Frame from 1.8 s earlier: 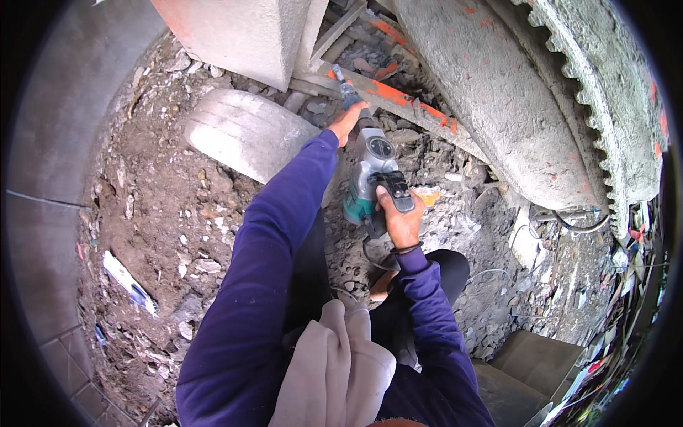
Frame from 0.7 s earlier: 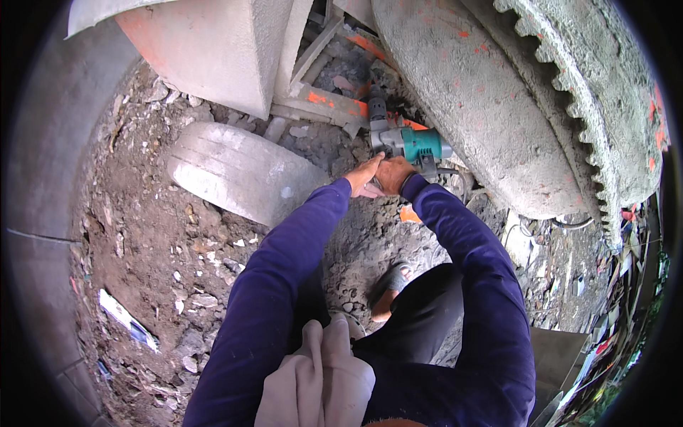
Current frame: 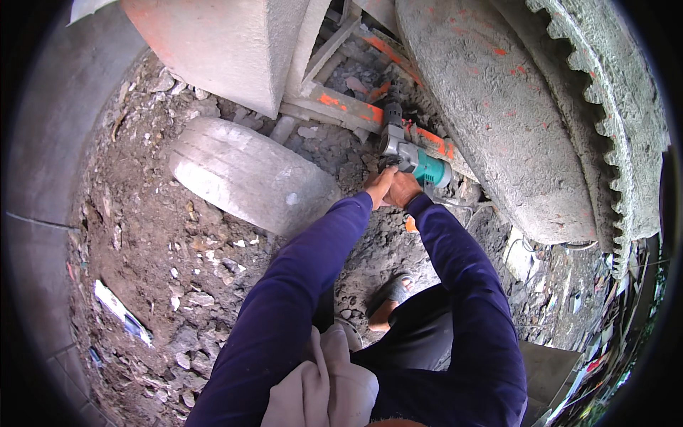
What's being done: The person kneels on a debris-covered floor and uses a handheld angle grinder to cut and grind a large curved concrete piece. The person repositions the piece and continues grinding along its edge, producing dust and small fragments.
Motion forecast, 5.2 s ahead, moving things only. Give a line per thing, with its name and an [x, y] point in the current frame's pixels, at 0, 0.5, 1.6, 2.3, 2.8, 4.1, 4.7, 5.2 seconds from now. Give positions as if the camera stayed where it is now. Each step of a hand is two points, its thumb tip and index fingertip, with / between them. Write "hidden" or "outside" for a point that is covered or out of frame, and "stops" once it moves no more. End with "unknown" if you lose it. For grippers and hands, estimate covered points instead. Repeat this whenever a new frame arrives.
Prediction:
teal and grey rotary hammer: [408, 155] [413, 153] [370, 105] [361, 108] [391, 109] [389, 146] [393, 139] [392, 139]
left hand: [395, 164]/[393, 174] [400, 161]/[393, 170] [321, 113]/[335, 116] [361, 161]/[345, 150] [361, 123]/[373, 120] [369, 186]/[365, 159] [365, 196]/[364, 181] [337, 193]/[329, 174]
right hand: [381, 193]/[385, 184] [396, 191]/[398, 179] [333, 106]/[345, 105] [343, 122]/[350, 124] [353, 125]/[357, 113] [421, 154]/[414, 155] [388, 156]/[391, 159] [378, 160]/[382, 157]

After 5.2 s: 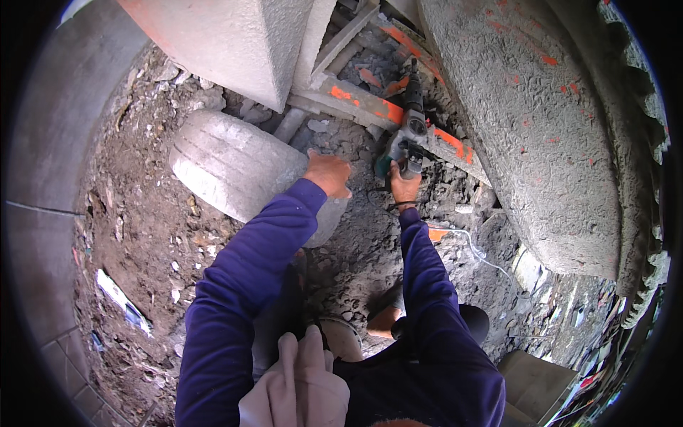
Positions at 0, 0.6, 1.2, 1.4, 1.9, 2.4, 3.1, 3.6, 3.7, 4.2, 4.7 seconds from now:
teal and grey rotary hammer: [408, 139] [413, 128] [410, 129] [414, 130] [429, 158] [453, 240] [438, 249] [438, 237] [437, 232] [439, 238] [437, 250]
left hand: [345, 196]/[338, 174] [334, 173]/[338, 149] [332, 170]/[337, 144] [332, 168]/[338, 144] [329, 168]/[337, 143] [326, 162]/[330, 142] [387, 176]/[376, 155] [383, 262]/[363, 217] [407, 292]/[398, 247] [423, 278]/[423, 251] [443, 167]/[435, 181]
right hand: [391, 161]/[396, 158] [396, 162]/[396, 151] [385, 159]/[390, 152] [391, 163]/[394, 158] [411, 180]/[420, 171] [441, 267]/[440, 277] [419, 273]/[419, 268] [423, 255]/[423, 249] [423, 249]/[428, 242] [421, 259]/[422, 257] [443, 291]/[442, 285]

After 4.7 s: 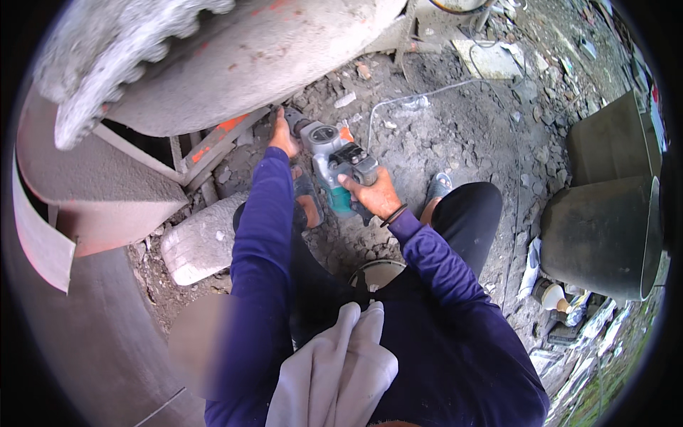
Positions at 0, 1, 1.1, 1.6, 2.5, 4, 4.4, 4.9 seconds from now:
teal and grey rotary hammer: [330, 155] [386, 131] [386, 132] [385, 133] [389, 137] [385, 135] stops
left hand: [278, 109]/[295, 117] [369, 79]/[370, 88] [369, 80]/[369, 89] [366, 78]/[368, 91] [368, 81]/[368, 92] [365, 81]/[364, 90] stops
right hand: [338, 180]/[341, 175] [397, 170]/[407, 152] [397, 170]/[407, 152] [398, 176]/[400, 151] [401, 181]/[400, 157] [394, 179]/[393, 153] [391, 177]/[389, 151] [386, 175]/[386, 151]

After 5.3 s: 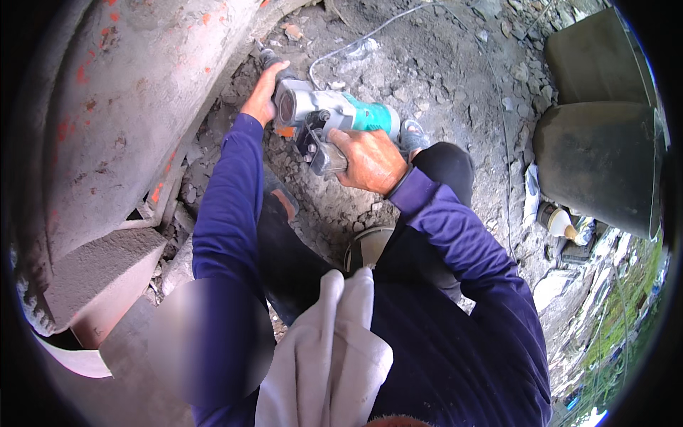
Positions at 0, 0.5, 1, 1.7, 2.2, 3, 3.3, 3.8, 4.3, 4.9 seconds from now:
teal and grey rotary hammer: [323, 114] [328, 112] [321, 107] [328, 121] [331, 115] [319, 110] [314, 113] [300, 109] [335, 103] [333, 102]
left hand: [288, 60]/[293, 69] [289, 54]/[293, 63] [283, 53]/[287, 61] [277, 54]/[293, 66] [285, 49]/[293, 59] [277, 48]/[286, 58] [274, 49]/[283, 62] [262, 46]/[270, 60] [309, 38]/[309, 46] [294, 42]/[299, 47]
right hand: [338, 164]/[333, 136] [349, 168]/[340, 137] [337, 162]/[333, 134] [347, 176]/[348, 145] [359, 171]/[352, 141] [336, 164]/[327, 132] [328, 170]/[319, 137] [305, 165]/[297, 133] [352, 156]/[354, 126] [353, 155]/[346, 122]

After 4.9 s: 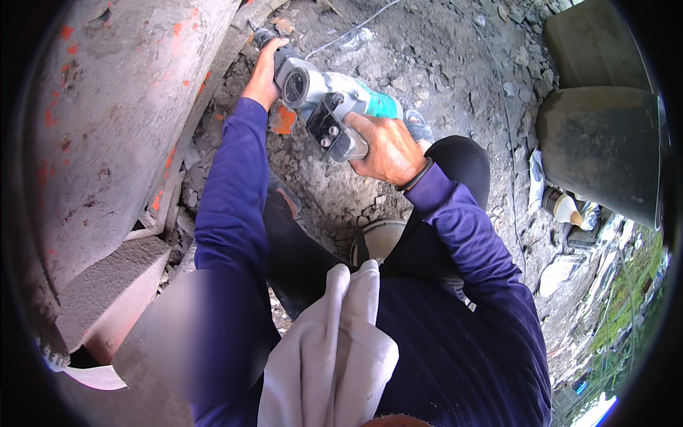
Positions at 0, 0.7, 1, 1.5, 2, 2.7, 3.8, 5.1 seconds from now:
teal and grey rotary hammer: [329, 98] [325, 87] [294, 88] [347, 115] [353, 158] [302, 161] [300, 172] [278, 229]
left hand: [284, 38]/[289, 43] [274, 32]/[283, 40] [252, 34]/[262, 45] [290, 66]/[295, 73] [297, 122]/[301, 126] [191, 281]/[188, 292] [189, 285]/[191, 305] [191, 278]/[190, 298]
right hand: [353, 154]/[343, 120] [342, 143]/[336, 113] [307, 140]/[296, 112] [368, 168]/[366, 147] [375, 207]/[373, 194] [297, 170]/[305, 165] [318, 208]/[322, 198] [254, 245]/[267, 229]

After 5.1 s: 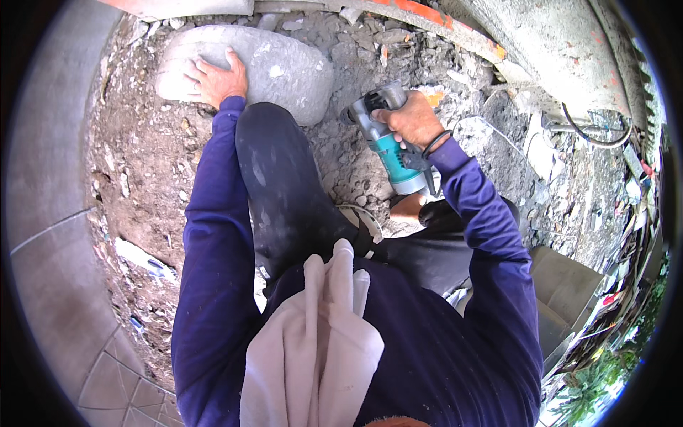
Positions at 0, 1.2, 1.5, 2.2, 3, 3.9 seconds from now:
teal and grey rotary hammer: [386, 133] [389, 162] [388, 165] stops
grey power cord: [477, 117] [477, 117] [477, 117] [477, 117] [477, 117] [482, 165]
left hand: [231, 50]/[193, 59] [227, 49]/[190, 59] [219, 44]/[194, 52] [328, 96]/[323, 92] [338, 178]/[330, 165] [332, 168]/[325, 154]
right hand: [378, 118]/[394, 125] [390, 168]/[397, 159] [385, 165]/[391, 154] [376, 155]/[388, 154] [400, 143]/[401, 133] [510, 164]/[503, 165]

